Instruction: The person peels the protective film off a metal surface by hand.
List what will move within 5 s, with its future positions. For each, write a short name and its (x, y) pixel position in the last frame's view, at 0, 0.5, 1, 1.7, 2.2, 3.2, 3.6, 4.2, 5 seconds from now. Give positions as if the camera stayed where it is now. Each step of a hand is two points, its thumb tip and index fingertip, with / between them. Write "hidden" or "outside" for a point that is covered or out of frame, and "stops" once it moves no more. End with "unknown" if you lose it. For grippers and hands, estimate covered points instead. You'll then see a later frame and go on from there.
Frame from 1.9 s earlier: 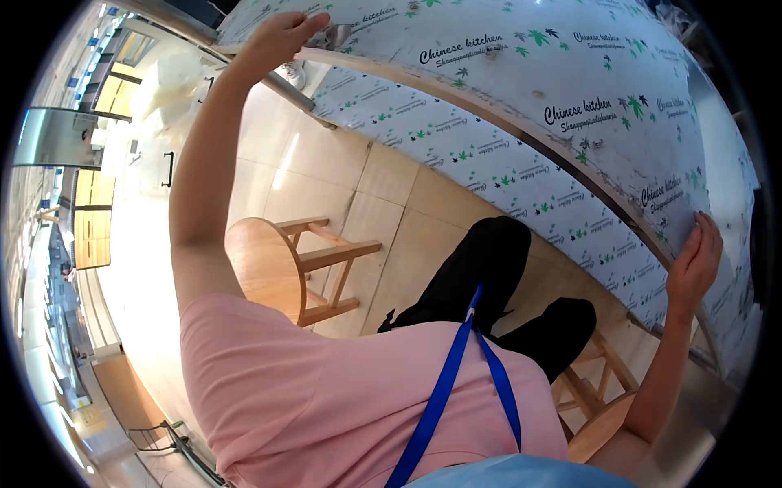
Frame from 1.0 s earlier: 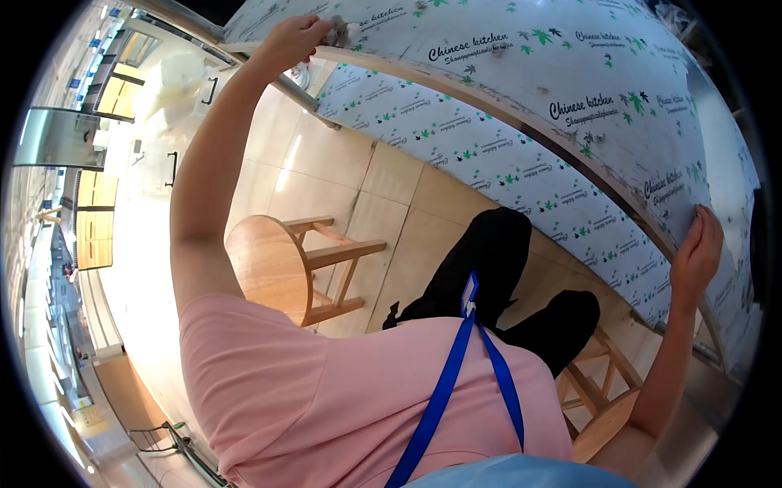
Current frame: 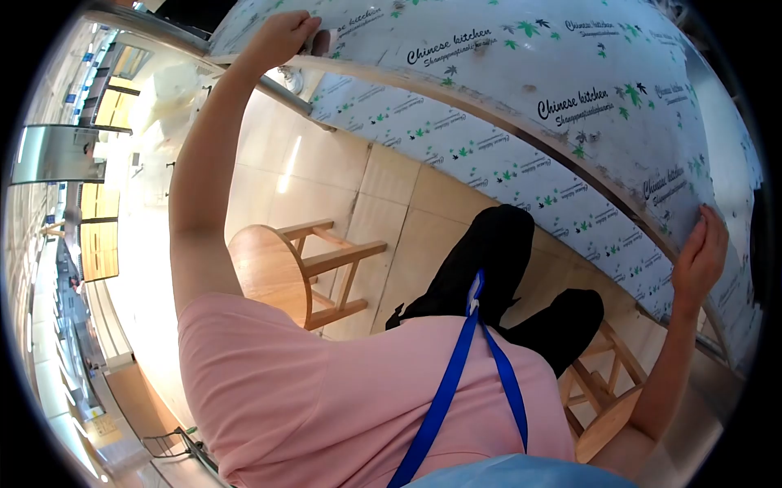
left hand: (323, 19)/(308, 32) (314, 20)/(300, 40) (219, 47)/(220, 50) (610, 6)/outside outside (307, 32)/(303, 39) (319, 35)/(300, 34) stops

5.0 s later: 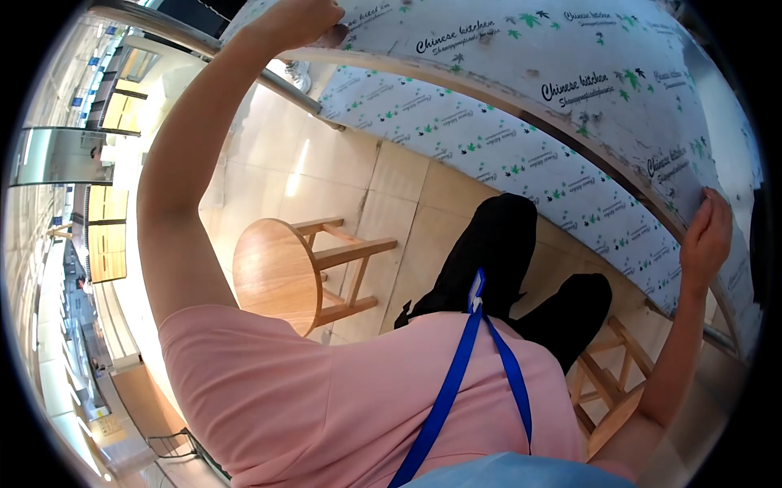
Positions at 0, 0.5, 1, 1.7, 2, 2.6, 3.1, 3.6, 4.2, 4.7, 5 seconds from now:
left hand: (325, 30)/(313, 30) (328, 22)/(317, 24) (328, 26)/(319, 27) (331, 21)/(321, 19) (333, 19)/(324, 19) (304, 23)/(302, 25) (318, 26)/(309, 30) (312, 24)/(312, 20) (314, 17)/(317, 11) (318, 12)/(316, 13) (331, 20)/(330, 16)

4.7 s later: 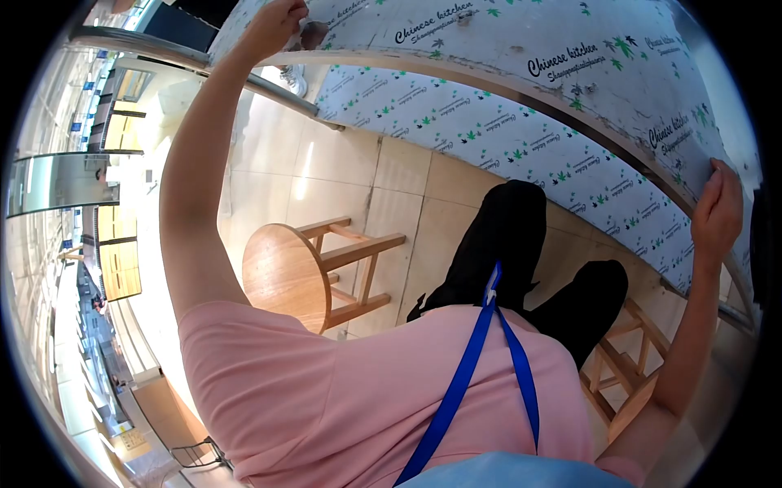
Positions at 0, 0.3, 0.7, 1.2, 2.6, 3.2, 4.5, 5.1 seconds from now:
white leaf-printed protective film: (503, 40) (503, 41) (502, 40) (501, 39) (589, 55) (589, 55) (623, 81) (630, 86)
left hand: (298, 15)/(296, 17) (310, 21)/(309, 18) (304, 8)/(302, 9) (309, 19)/(312, 16) outside outside (611, 26)/(612, 11) (605, 24)/(605, 14)

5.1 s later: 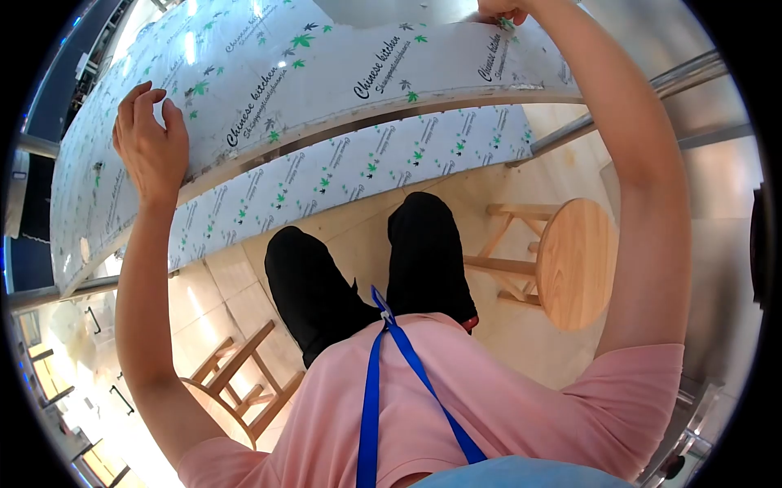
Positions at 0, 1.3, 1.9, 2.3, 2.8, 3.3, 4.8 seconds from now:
right hand: (485, 19)/(495, 19) (491, 16)/(501, 20) (494, 16)/(503, 22) (499, 18)/(511, 21) (493, 13)/(502, 16) (492, 14)/(501, 17) (515, 3)/(519, 5)

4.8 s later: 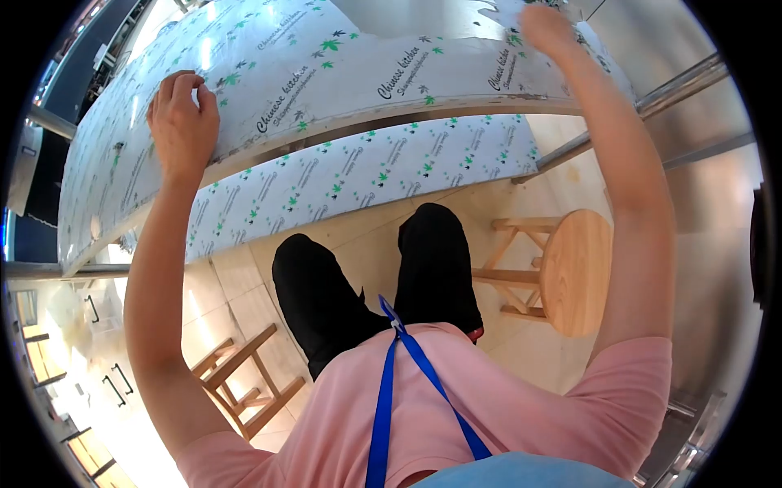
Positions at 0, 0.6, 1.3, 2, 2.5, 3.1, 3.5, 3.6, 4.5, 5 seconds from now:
white leaf-printed protective film: (318, 73) (309, 76) (307, 83) (313, 87) (324, 82) (331, 80) stops
left hand: (199, 87)/(198, 82) (200, 86)/(198, 81) (203, 85)/(201, 80) (324, 27)/(325, 20) (361, 33)/(361, 34) (368, 35)/(370, 35) (376, 36)/(370, 35) (377, 36)/(371, 35) (373, 38)/(363, 34) (360, 37)/(368, 34)
right hand: (523, 22)/(526, 23) (370, 28)/(376, 27) (373, 28)/(386, 33) (452, 33)/(455, 32) (462, 29)/(462, 27) stops

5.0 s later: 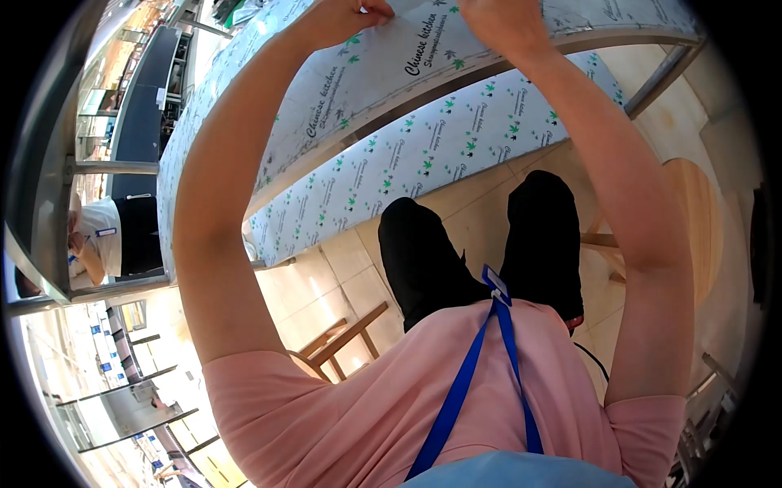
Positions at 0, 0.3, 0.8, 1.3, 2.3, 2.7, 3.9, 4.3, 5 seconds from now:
white leaf-printed protective film: (357, 73) (355, 75) (312, 109) (312, 109) (312, 109) (312, 109) (360, 65) stops
left hand: (378, 22)/(385, 17) (380, 21)/(385, 18) (281, 114)/(274, 103) (269, 122)/(259, 111) (282, 115)/(271, 103) (284, 116)/(272, 105) (285, 119)/(275, 108) stops
right hand: outside outside (425, 25)/(438, 24) (388, 116)/(374, 106) (453, 73)/(448, 69) (429, 87)/(432, 77) (597, 24)/(603, 19) stops

